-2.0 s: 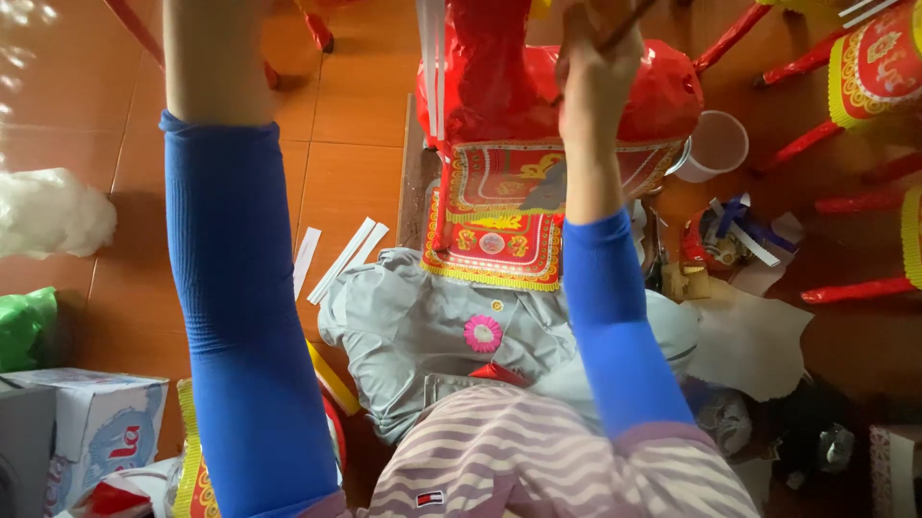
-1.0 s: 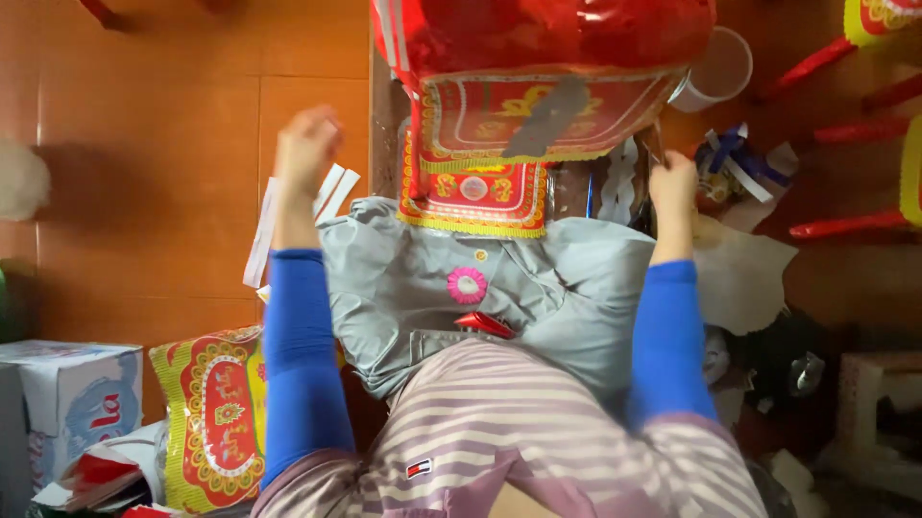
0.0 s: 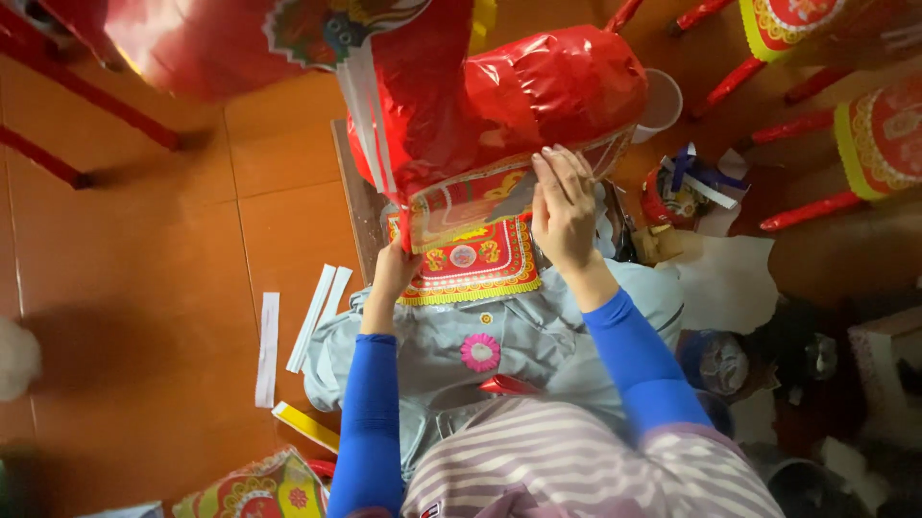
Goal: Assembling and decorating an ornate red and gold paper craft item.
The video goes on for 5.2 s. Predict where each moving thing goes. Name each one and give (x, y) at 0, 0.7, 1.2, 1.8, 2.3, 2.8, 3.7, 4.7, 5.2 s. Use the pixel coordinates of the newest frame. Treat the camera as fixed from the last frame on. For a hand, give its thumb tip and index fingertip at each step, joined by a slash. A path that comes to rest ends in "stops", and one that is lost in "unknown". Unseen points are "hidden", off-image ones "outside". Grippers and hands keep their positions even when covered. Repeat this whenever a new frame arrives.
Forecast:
red paper horse: (493, 101) (495, 99) (494, 99) (494, 102) (512, 75) (508, 105) (430, 157) (420, 141) (427, 128)
left hand: (422, 255)/(415, 236) (426, 252)/(418, 231) (420, 248)/(418, 231) (425, 250)/(417, 232) (433, 241)/(432, 223) (506, 265)/(508, 252) (404, 260)/(362, 234) (406, 261)/(392, 242) (377, 282)/(372, 274)
right hand: (544, 179)/(542, 154) (442, 195)/(439, 182) (428, 177)/(443, 175) (437, 217)/(419, 189) (409, 249)/(400, 216) (409, 132)/(429, 117) (528, 180)/(514, 150) (573, 139)/(578, 131) (580, 164)/(580, 149)

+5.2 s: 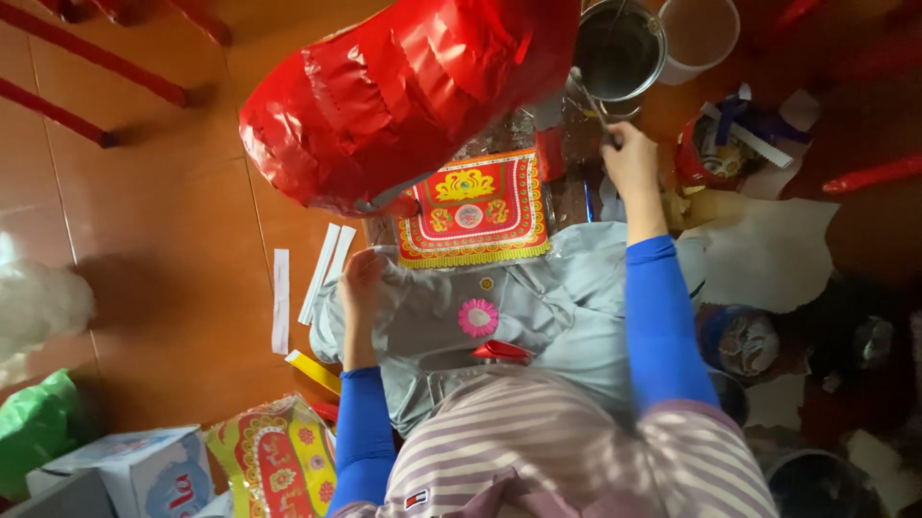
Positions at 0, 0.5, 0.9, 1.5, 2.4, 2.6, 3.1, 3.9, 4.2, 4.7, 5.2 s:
red paper horse: (411, 98) (411, 98) (441, 130) (444, 125) (448, 122) (443, 128) (440, 141) (435, 150) stops
wooden glue swab stick: (594, 107) (612, 162) (706, 110) (684, 132) (390, 256) (386, 257) (482, 217) (501, 213) (589, 173) (476, 215) (624, 155)
left hand: (377, 260)/(373, 251) (400, 251)/(382, 236) (424, 249)/(404, 223) (419, 233)/(401, 214) (416, 235)/(406, 227) stops
right hand: (607, 141)/(609, 122) (608, 170)/(602, 164) (683, 217)/(682, 180) (677, 214)/(688, 170) (429, 282)/(428, 273) (436, 279)/(430, 270) (500, 256)/(500, 249) (542, 248)/(543, 241) (582, 227)/(583, 220) (520, 244)/(521, 235) (618, 190)/(621, 177)

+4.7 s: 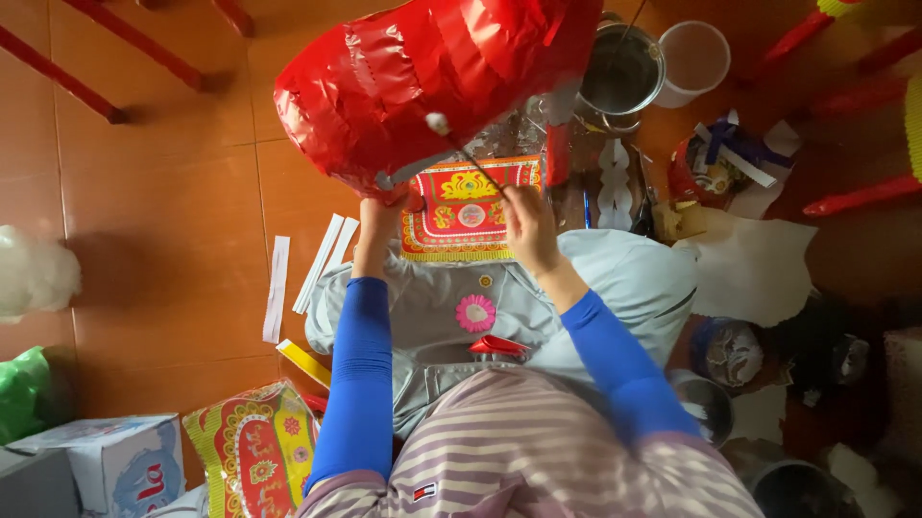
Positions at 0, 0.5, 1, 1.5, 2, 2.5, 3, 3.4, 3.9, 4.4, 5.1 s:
red paper horse: (429, 79) (436, 83) (438, 63) stops
wooden glue swab stick: (473, 163) (621, 114) (668, 77) (613, 110) (553, 250) (487, 260) (499, 202) (514, 206) (603, 212) hidden hidden
left hand: (409, 194)/(401, 180) (411, 197)/(403, 185) (443, 250)/(433, 231) (461, 276)/(457, 261) (458, 282)/(456, 263) (452, 286)/(458, 267) (451, 285)/(455, 265) (453, 281)/(456, 264) (449, 277)/(447, 261) (388, 272)/(388, 261) (380, 274)/(379, 271)
right hand: (514, 194)/(516, 186) (612, 149)/(616, 136) (653, 106)/(653, 106) (618, 120)/(610, 121) (561, 259)/(556, 243) (518, 277)/(509, 269) (518, 235)/(511, 220) (525, 230)/(524, 225) (595, 233)/(597, 216) (648, 114)/(643, 123) (610, 182)/(628, 176)

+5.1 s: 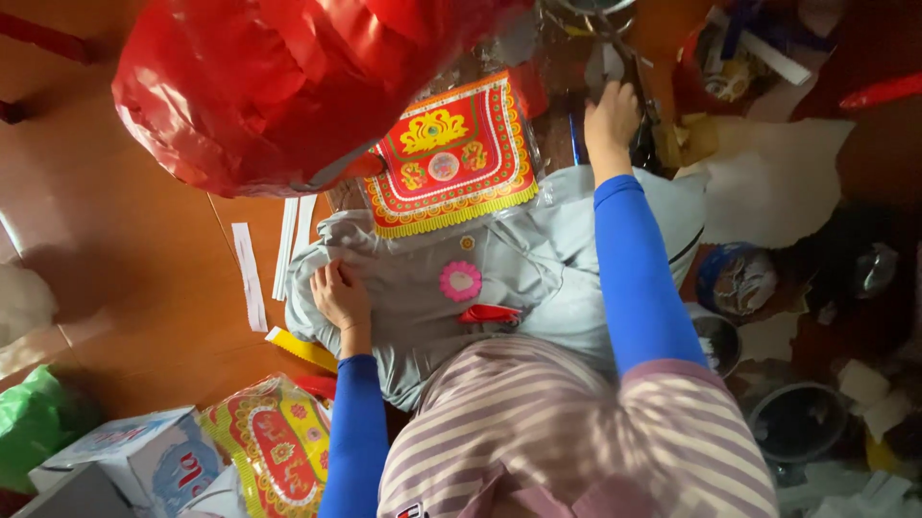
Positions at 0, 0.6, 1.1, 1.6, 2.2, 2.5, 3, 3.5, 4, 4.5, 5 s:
scalloped silver paper cutout: (605, 75) (602, 73) (602, 75) (581, 104) (581, 104) (586, 88) (594, 93) (563, 140) (436, 189) (445, 176) (444, 153)
left hand: (342, 265)/(341, 262) (343, 268)/(342, 264) (343, 267)/(343, 264) (345, 270)/(344, 266) (346, 269)/(344, 265) (349, 268)/(348, 265) (349, 267)/(349, 265) (363, 250)/(356, 243) (422, 163)/(440, 148) (452, 135)/(452, 118) (461, 133)/(457, 111)
right hand: (587, 101)/(609, 90) (599, 96)/(605, 96) (593, 98)/(601, 99) (654, 464)/(592, 474) (588, 119)/(591, 122) (589, 127)/(605, 120) (599, 120)/(612, 122) (578, 142)/(583, 124) (475, 194)/(469, 165) (466, 159)/(461, 136) (475, 153)/(470, 138)

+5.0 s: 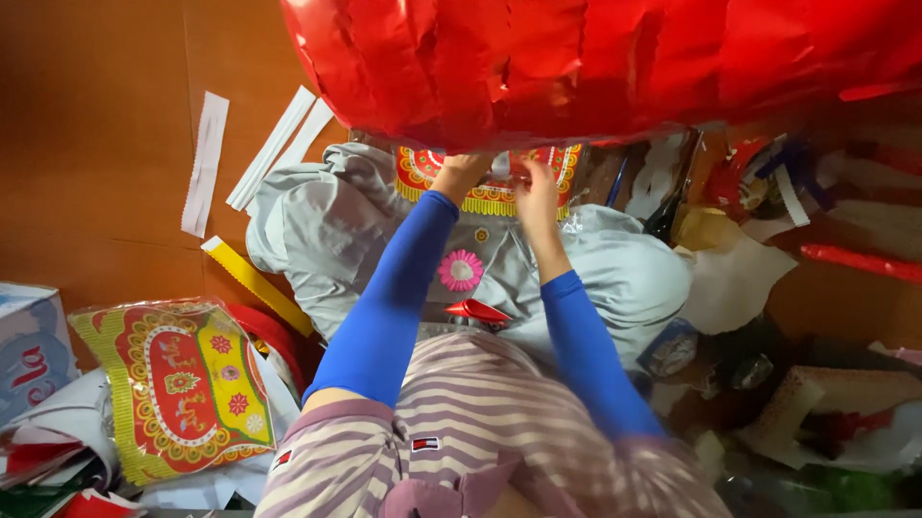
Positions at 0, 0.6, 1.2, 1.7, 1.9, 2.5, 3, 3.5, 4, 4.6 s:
red and gold fringed paper panel: (490, 173) (490, 173) (492, 162) (490, 166) (497, 164) (499, 175) (485, 250) (452, 242) (532, 191) (538, 147)
scalloped silver paper cutout: (500, 167) (500, 157) (495, 151) (495, 151) (499, 147) (498, 141) (483, 245) (464, 232) (529, 176) (532, 131)
left hand: (501, 146)/(509, 124) (489, 152)/(496, 129) (406, 182)/(398, 165) (403, 177)/(400, 165) (399, 172)/(402, 163) (431, 199)/(424, 193) (420, 180)/(417, 173) (391, 196)/(395, 194) (347, 130)/(345, 140) (347, 111)/(332, 116)
right hand: (517, 178)/(519, 161) (477, 213)/(480, 189) (458, 209)/(459, 203) (447, 193)/(456, 195) (450, 183)/(464, 189) (477, 163)/(473, 157) (425, 311)/(422, 303) (540, 205)/(528, 189) (755, 117)/(750, 119) (759, 80)/(762, 96)

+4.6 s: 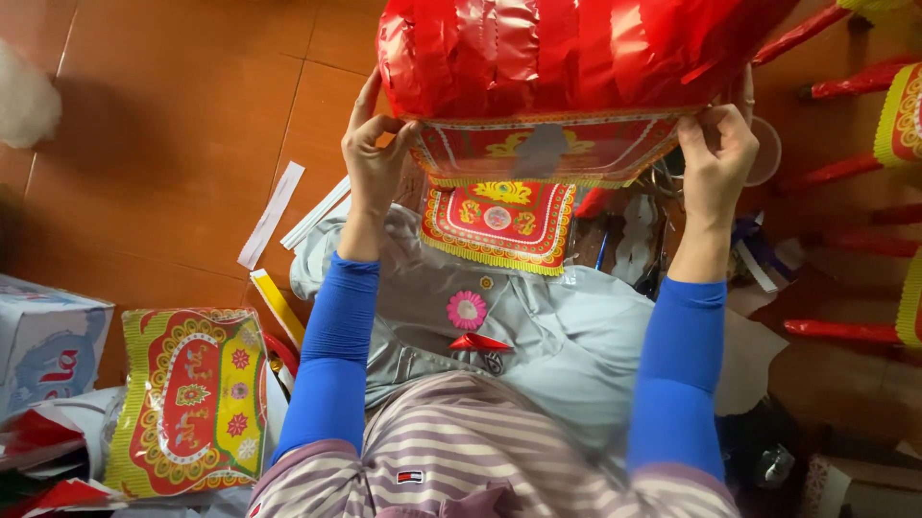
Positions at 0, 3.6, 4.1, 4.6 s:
scalloped silver paper cutout: (540, 150) (561, 142) stops
white paper strip: (316, 213) (316, 213) (316, 213) (333, 193)
right hand: (684, 112)/(690, 126) (640, 165)/(642, 152) (644, 303)/(643, 304) (644, 311)/(644, 310)

